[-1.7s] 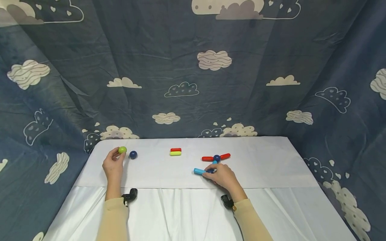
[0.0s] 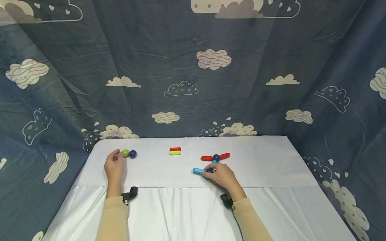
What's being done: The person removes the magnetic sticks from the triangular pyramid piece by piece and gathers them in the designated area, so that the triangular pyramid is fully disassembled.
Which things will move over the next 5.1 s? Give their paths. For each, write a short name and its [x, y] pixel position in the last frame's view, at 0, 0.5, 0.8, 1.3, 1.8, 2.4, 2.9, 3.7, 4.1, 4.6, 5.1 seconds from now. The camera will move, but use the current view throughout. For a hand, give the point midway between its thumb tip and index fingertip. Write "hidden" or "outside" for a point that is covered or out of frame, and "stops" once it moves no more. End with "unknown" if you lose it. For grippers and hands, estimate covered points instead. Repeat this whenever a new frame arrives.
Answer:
light blue magnetic stick: [198, 171] [198, 171] [198, 171] [196, 171] [195, 172] [195, 173] [194, 172] [177, 153] [176, 156] stops
light blue magnetic stick: [214, 162] [214, 162] [214, 162] [213, 163] [211, 163] [210, 170] stops
left hand: [126, 151] [142, 148] [163, 150] [195, 165] [199, 169] [199, 171] [198, 171] [181, 152] [178, 154] [177, 155] [175, 155]

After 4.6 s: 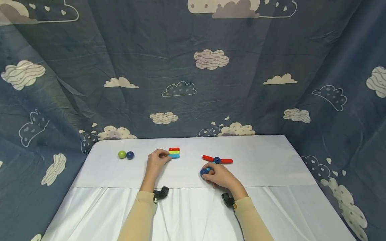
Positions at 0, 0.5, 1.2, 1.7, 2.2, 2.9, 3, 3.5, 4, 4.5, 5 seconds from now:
dark blue magnetic ball: [204, 172] [204, 173] [200, 172] [195, 171] [194, 171] [191, 168] [188, 166] [169, 155] [148, 154] [140, 157] [138, 158]
red magnetic stick: [227, 161] [227, 161] [230, 169] [229, 175] stops
left hand: [176, 155] [174, 156] [197, 168] [201, 170] [201, 170] [197, 166] [194, 164] [175, 154] [154, 153] [146, 157] [144, 157]

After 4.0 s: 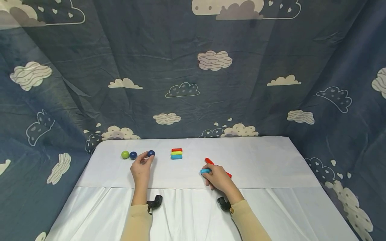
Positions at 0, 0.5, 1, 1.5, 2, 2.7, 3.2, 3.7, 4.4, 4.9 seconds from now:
dark blue magnetic ball: [151, 154] [143, 157] stops
red magnetic stick: [209, 162] [209, 162] [209, 162] [209, 162] [209, 162] [209, 162] [209, 162] [207, 162] [198, 166] [193, 171]
red magnetic stick: [229, 175] [229, 175] [230, 175] [229, 175] [229, 175] [229, 175] [229, 174] [227, 173] [217, 170] [212, 169]
dark blue magnetic ball: hidden hidden hidden hidden hidden hidden hidden [215, 165] [207, 168] [202, 170]
light blue magnetic stick: [206, 171] [205, 171] [205, 171] [206, 171] [205, 171] [205, 171] [205, 171] [204, 172] [199, 177] [197, 181]
left hand: [157, 153] [149, 157] [147, 157] [146, 157] [146, 157] [146, 158] [150, 153] [181, 156] [194, 165] [195, 168]
right hand: [207, 172] [207, 172] [207, 172] [207, 172] [207, 172] [207, 172] [207, 172] [206, 172] [202, 178] [199, 183]

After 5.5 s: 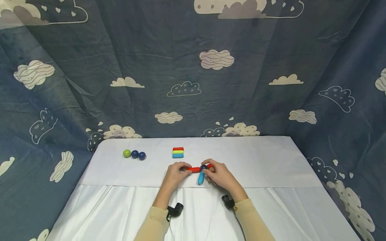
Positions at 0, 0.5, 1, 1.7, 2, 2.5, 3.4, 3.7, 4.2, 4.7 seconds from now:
red magnetic stick: [194, 169] [197, 173] [197, 173] [194, 172] [194, 172] [193, 169] [179, 159] stops
light blue magnetic stick: [201, 178] [206, 179] [209, 180] [210, 184] stops
left hand: [197, 169] [200, 174] [200, 174] [199, 171] [199, 171] [198, 168] [182, 158] stops

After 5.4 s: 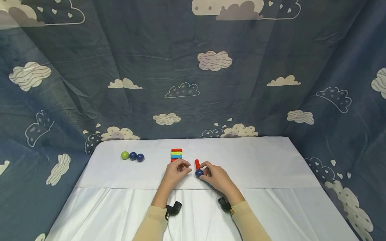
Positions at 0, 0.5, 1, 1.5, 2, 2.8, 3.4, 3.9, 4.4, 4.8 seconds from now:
red magnetic stick: [197, 164] [190, 169] [191, 171] [193, 171] [195, 172] [180, 165] [177, 165] stops
left hand: [196, 167] [196, 166] [197, 169] [197, 170] [198, 170] [183, 164] [180, 163] [180, 162] [187, 162] [202, 169]

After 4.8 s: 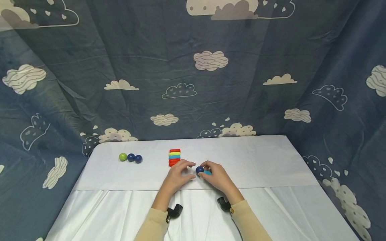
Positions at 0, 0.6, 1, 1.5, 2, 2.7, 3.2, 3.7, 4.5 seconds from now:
dark blue magnetic ball: [200, 170] [193, 170] [191, 169] [191, 169] [185, 163] [141, 155] [124, 158] [123, 162] [125, 163]
left hand: [200, 169] [200, 170] [198, 168] [198, 168] [191, 163] [148, 154] [131, 157] [130, 162] [131, 162]

